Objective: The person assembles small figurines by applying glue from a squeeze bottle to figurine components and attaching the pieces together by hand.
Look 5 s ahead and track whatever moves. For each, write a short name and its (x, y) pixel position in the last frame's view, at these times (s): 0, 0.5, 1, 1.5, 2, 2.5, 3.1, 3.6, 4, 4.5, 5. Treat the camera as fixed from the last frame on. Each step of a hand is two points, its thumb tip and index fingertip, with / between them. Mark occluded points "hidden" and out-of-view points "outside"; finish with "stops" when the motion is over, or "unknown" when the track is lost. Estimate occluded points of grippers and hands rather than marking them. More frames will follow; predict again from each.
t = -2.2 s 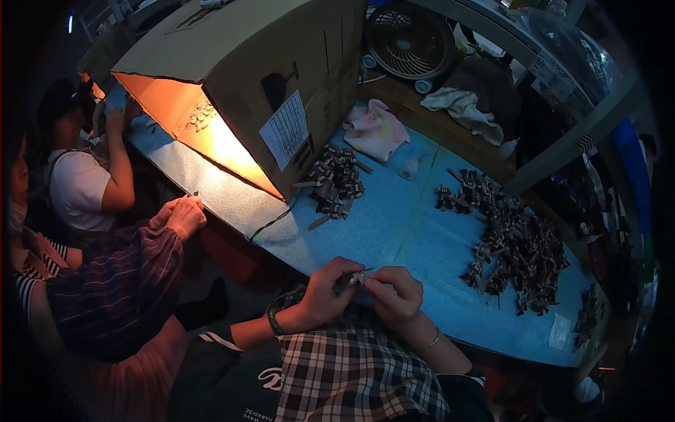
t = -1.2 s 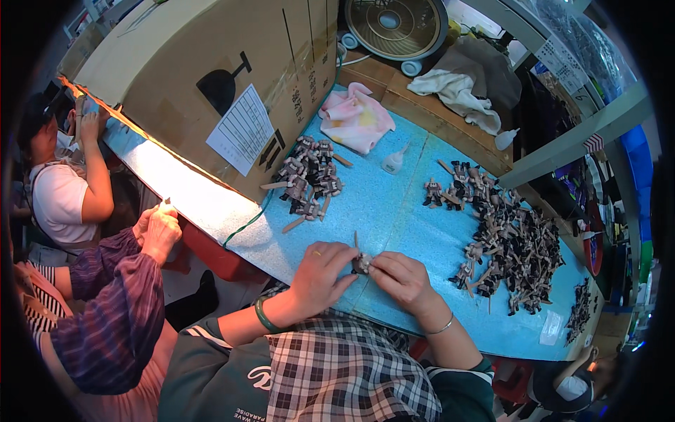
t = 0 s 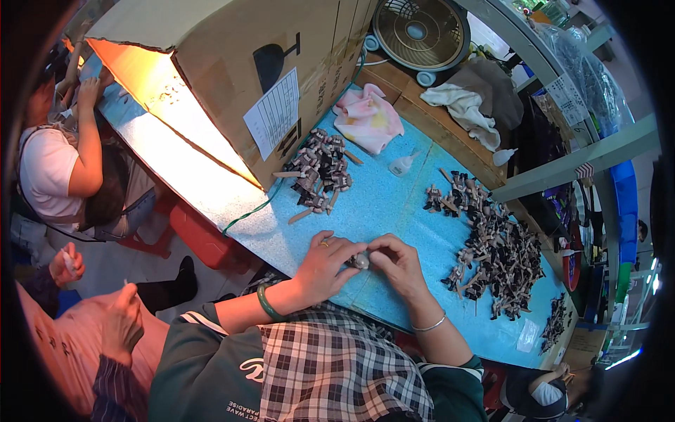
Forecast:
left hand: (358, 272)/(360, 250) (351, 263)/(355, 244) (345, 262)/(354, 251) (342, 265)/(350, 257) (343, 267)/(353, 249) (349, 273)/(355, 247) (364, 271)/(365, 251) (344, 267)/(349, 249) (345, 272)/(346, 248) (343, 269)/(342, 242) (346, 271)/(354, 251)
right hand: (371, 256)/(371, 251) (365, 261)/(368, 249) (364, 263)/(364, 253) (372, 266)/(369, 246) (363, 280)/(364, 256) (363, 274)/(365, 248) (366, 270)/(372, 251) (349, 272)/(355, 248) (322, 265)/(334, 243) (327, 258)/(336, 242) (349, 274)/(358, 254)

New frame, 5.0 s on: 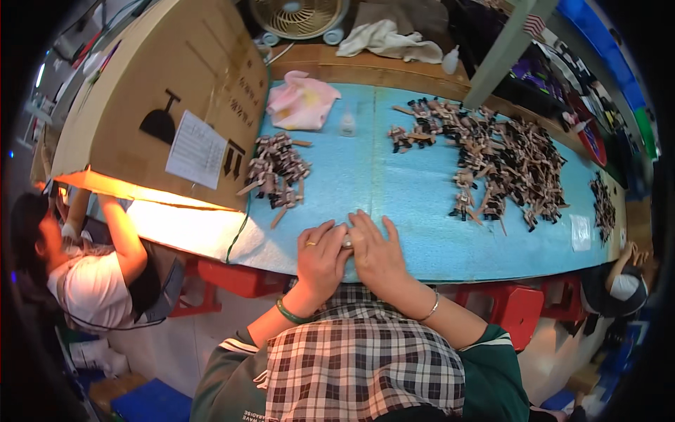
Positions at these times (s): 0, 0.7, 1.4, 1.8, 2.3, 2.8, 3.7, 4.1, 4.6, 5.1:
small brown and black figurine: (347, 242) (340, 248) hidden hidden hidden hidden (342, 258) (329, 255) (338, 259) (339, 253)
left hand: (349, 249)/(345, 227) (342, 250)/(338, 227) (344, 249)/(329, 221) (351, 252)/(336, 226) (353, 254)/(336, 230) (347, 245)/(334, 228) (335, 259)/(343, 240) (323, 241)/(346, 240) (331, 239)/(349, 249) (329, 228)/(348, 229)
right hand: (354, 250)/(352, 228) (348, 261)/(348, 230) (324, 251)/(329, 221) (325, 251)/(331, 220) (326, 251)/(332, 221) (335, 257)/(336, 232) (365, 246)/(353, 221) (341, 252)/(325, 237) (347, 257)/(340, 246) (348, 245)/(340, 238)

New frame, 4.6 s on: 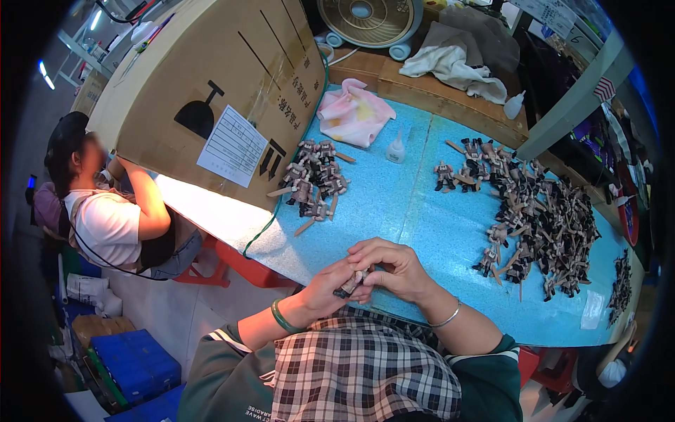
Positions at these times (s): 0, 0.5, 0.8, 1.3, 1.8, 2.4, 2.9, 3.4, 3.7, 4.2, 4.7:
small brown and black figurine: (353, 283) (356, 277) (361, 271) (364, 274) (363, 277) (362, 277) (360, 276) (359, 274) stops
left hand: (352, 261)/(367, 275) (352, 250)/(371, 254) (352, 256)/(375, 268) (356, 271)/(372, 278) (355, 272)/(372, 280) (349, 269)/(366, 288) (348, 262)/(365, 290) (351, 255)/(371, 275) (353, 254)/(371, 274) stops
right hand: (363, 283)/(359, 271) (367, 272)/(360, 263) (365, 270)/(362, 257) (363, 287)/(360, 269) (361, 289)/(360, 272) (359, 288)/(358, 273) (361, 283)/(358, 272) (364, 274)/(361, 267) (364, 273)/(361, 266) stops

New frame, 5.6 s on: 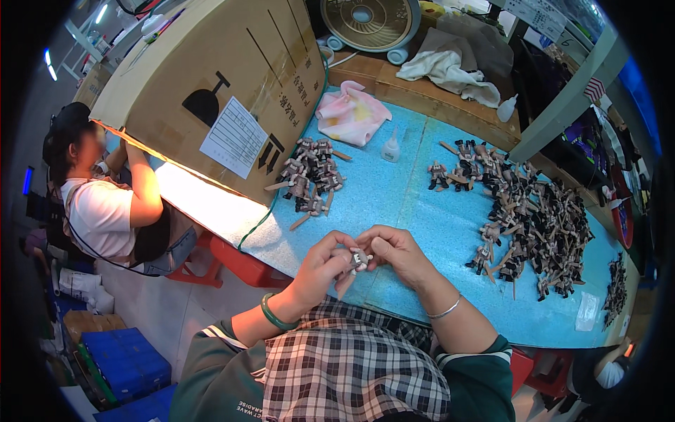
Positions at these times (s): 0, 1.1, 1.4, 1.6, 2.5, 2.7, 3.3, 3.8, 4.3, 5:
small brown and black figurine: (356, 261) (347, 272) (347, 271) (344, 271) (340, 238) (331, 234) (328, 245) (331, 250) stops
small white glue squeeze bottle: (391, 149) (391, 149) (391, 149) (391, 149) (391, 149) (388, 160) (383, 282) (370, 288) stops
left hand: (348, 256)/(354, 246) (343, 259)/(349, 262) (343, 261)/(348, 263) (342, 259)/(347, 263) (340, 246)/(342, 224) (332, 244)/(329, 220) (337, 251)/(320, 240) (339, 256)/(323, 248) stops
right hand: (364, 250)/(357, 245) (358, 273)/(356, 265) (357, 272)/(356, 265) (355, 272)/(354, 265) (397, 167)/(413, 139) (390, 171)/(394, 154) (379, 288)/(394, 272) (369, 297)/(377, 286) stops

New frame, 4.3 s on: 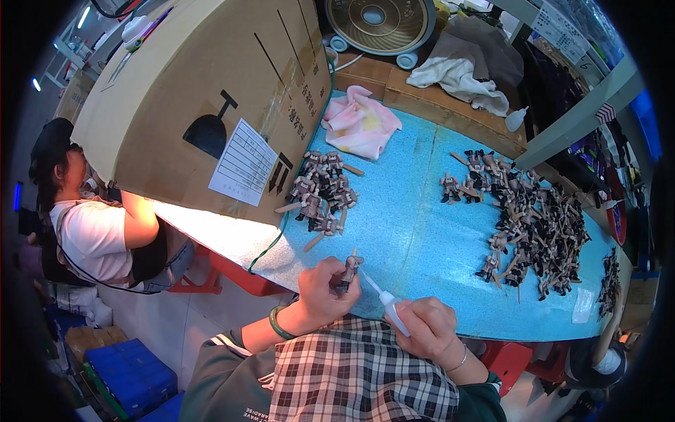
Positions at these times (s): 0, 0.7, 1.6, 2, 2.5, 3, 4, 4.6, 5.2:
small white glue squeeze bottle: (395, 313) (396, 312) (400, 311) (400, 312) (399, 310) (404, 313) (412, 317) (408, 318) (418, 314)
left hand: (357, 274)/(341, 269) (356, 275)/(342, 269) (342, 256)/(340, 255) (345, 260)/(340, 255) (346, 263)/(339, 257) (336, 254)/(339, 253) (338, 258)/(350, 264) (338, 265)/(345, 270) (336, 262)/(342, 267)
right hand: (391, 313)/(398, 307) (395, 313)/(397, 307) (396, 311)/(403, 305) (395, 312)/(403, 304) (398, 309)/(401, 302) (401, 312)/(408, 308) (400, 316)/(412, 310) (410, 319)/(407, 311) (417, 312)/(416, 304)

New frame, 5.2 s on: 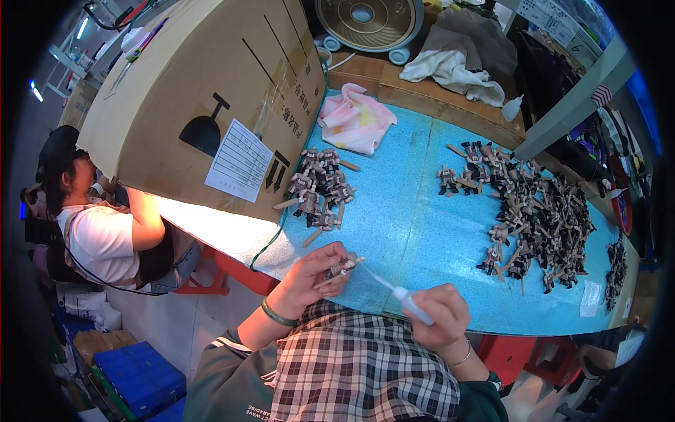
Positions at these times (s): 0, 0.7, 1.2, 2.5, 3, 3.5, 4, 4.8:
small brown and black figurine: (345, 266) (339, 267) (354, 289) (366, 296) stops
small white glue squeeze bottle: (413, 306) (399, 189) stops
left hand: (333, 257)/(340, 262) (331, 255)/(335, 260) (352, 270)/(360, 282) (366, 290)/(373, 291) (367, 291)/(374, 291) (368, 291)/(375, 292) (367, 292)/(374, 290) (371, 297)/(373, 291)
right hand: (414, 306)/(412, 297) (412, 205)/(415, 184) (370, 292)/(364, 282) (375, 299)/(376, 292) (377, 300)/(377, 291) stops

